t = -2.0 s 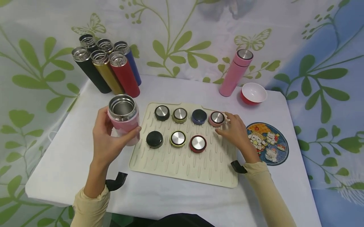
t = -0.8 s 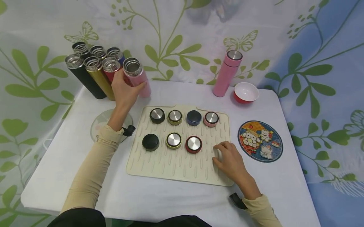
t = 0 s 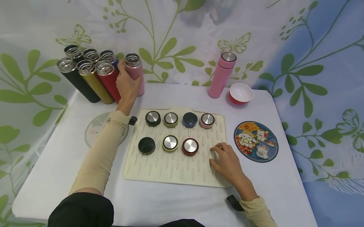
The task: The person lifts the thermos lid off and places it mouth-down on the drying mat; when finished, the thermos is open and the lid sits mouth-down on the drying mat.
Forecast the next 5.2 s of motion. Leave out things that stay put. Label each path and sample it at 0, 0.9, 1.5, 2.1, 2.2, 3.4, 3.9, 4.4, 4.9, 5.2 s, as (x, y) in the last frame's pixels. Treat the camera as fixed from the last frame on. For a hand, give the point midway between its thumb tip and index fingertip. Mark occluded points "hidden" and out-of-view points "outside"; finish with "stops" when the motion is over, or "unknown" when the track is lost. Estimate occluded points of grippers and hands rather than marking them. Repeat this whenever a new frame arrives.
pink thermos body: (221, 79) (221, 79) (221, 79) (221, 79) (221, 79) (220, 74) (202, 71) (171, 110) (162, 137) (155, 135)
pink thermos lid with steel top: (228, 60) (228, 60) (228, 60) (228, 60) (228, 60) (223, 55) (205, 26) (191, 99) (197, 135) (193, 135)
left hand: (134, 67) (129, 67) (134, 75) (194, 82) (205, 81) (225, 66) (210, 59) (184, 110) (184, 136) (177, 134)
right hand: (213, 156) (213, 156) (213, 155) (213, 155) (212, 155) (213, 155) (216, 144) (213, 141) (200, 136) (189, 133)

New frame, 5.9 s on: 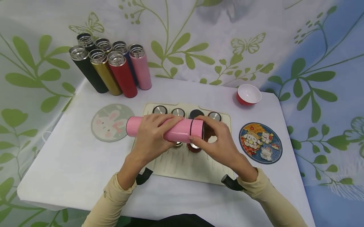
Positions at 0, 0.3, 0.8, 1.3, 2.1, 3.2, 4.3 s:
pink thermos body: (159, 128) (161, 129) (161, 137) (160, 130) (163, 131) (150, 115) hidden
pink thermos lid with steel top: (197, 130) (200, 133) (195, 137) (197, 131) (200, 135) (215, 135) hidden
left hand: (183, 130) (184, 133) (181, 137) (183, 131) (186, 132) (156, 116) unknown
right hand: (194, 130) (196, 134) (191, 138) (195, 131) (199, 132) (216, 136) unknown

